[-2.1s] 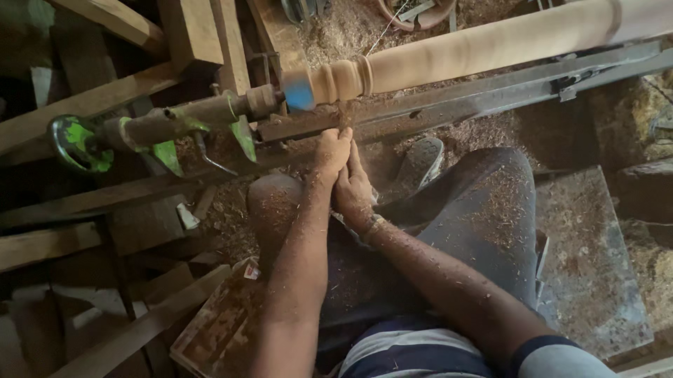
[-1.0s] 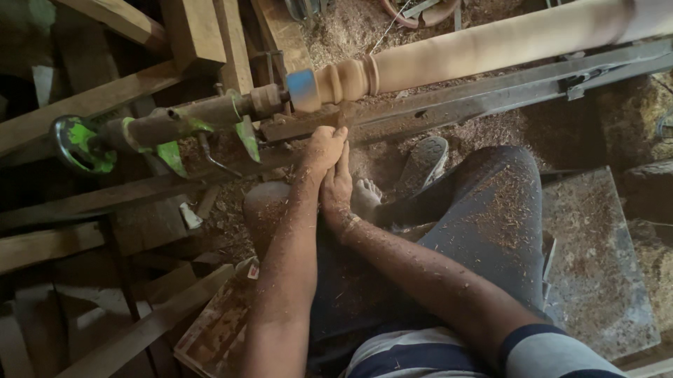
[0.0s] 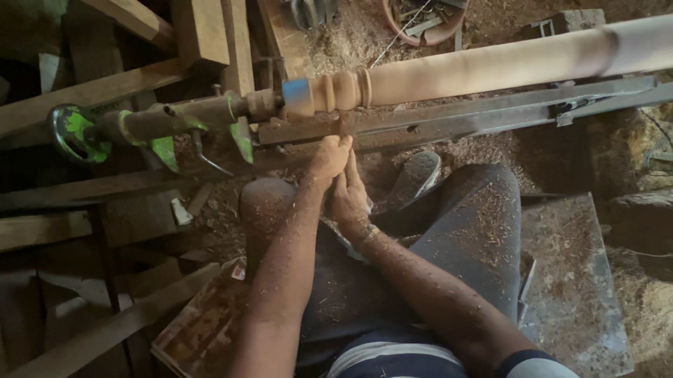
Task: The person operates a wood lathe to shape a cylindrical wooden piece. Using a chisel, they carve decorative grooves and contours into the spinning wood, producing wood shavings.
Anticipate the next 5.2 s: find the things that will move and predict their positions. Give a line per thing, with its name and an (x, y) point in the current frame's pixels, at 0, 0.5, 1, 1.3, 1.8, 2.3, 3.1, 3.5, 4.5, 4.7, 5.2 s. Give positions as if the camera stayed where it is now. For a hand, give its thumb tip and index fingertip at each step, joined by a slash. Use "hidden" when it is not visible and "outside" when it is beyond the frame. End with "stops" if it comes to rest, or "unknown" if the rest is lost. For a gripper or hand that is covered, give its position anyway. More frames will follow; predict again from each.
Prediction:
wide flat chisel: (346, 152) (349, 155) (353, 155) (353, 154) (353, 154) (352, 155) (347, 151) (346, 155) (346, 153) (350, 156) (541, 275)
left hand: (349, 137)/(345, 148) (351, 135)/(346, 147) (350, 133)/(352, 145) (348, 132)/(353, 145) (348, 132)/(353, 146) (351, 135)/(352, 149) (345, 134)/(346, 146) (342, 134)/(339, 142) (333, 134)/(336, 144) (338, 132)/(345, 143) (373, 173)/(356, 180)
right hand: (337, 169)/(349, 145) (347, 168)/(352, 138) (356, 164)/(353, 139) (360, 164)/(354, 140) (363, 166)/(357, 143) (358, 171)/(358, 146) (347, 169)/(349, 143) (348, 172)/(344, 147) (360, 164)/(350, 145) (358, 165)/(347, 139) (539, 302)/(544, 301)

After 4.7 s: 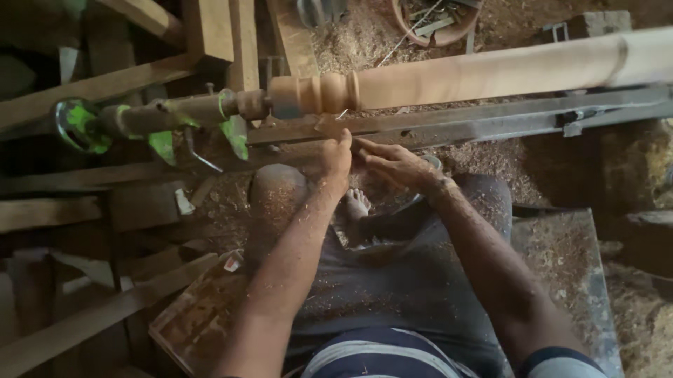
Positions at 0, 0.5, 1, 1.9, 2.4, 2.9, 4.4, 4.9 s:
wide flat chisel: (356, 149) (556, 280) (564, 294) stops
narrow chisel with wooden handle: (527, 292) (527, 292) (570, 317) (347, 150) (345, 142) stops
left hand: (345, 125)/(352, 136) (379, 167)/(362, 174) (367, 185)/(367, 172) (348, 124)/(361, 132) (347, 121)/(361, 131) (347, 116)/(357, 131) stops
right hand: (360, 157)/(351, 132) (548, 306)/(553, 306) (515, 327)/(520, 319) (348, 179)/(356, 158) (352, 174)/(355, 145) (350, 154)/(353, 123) stops

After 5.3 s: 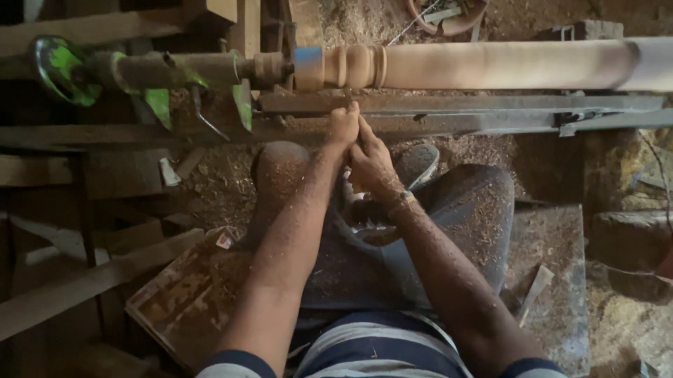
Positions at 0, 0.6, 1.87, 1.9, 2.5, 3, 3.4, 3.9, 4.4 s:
left hand: (355, 102)/(358, 117) (355, 102)/(356, 115) (364, 105)/(371, 125) (364, 105)/(371, 125) (364, 106)/(371, 125) (362, 105)/(369, 123) (362, 105)/(369, 123) (362, 107)/(368, 124) (346, 108)/(355, 126)

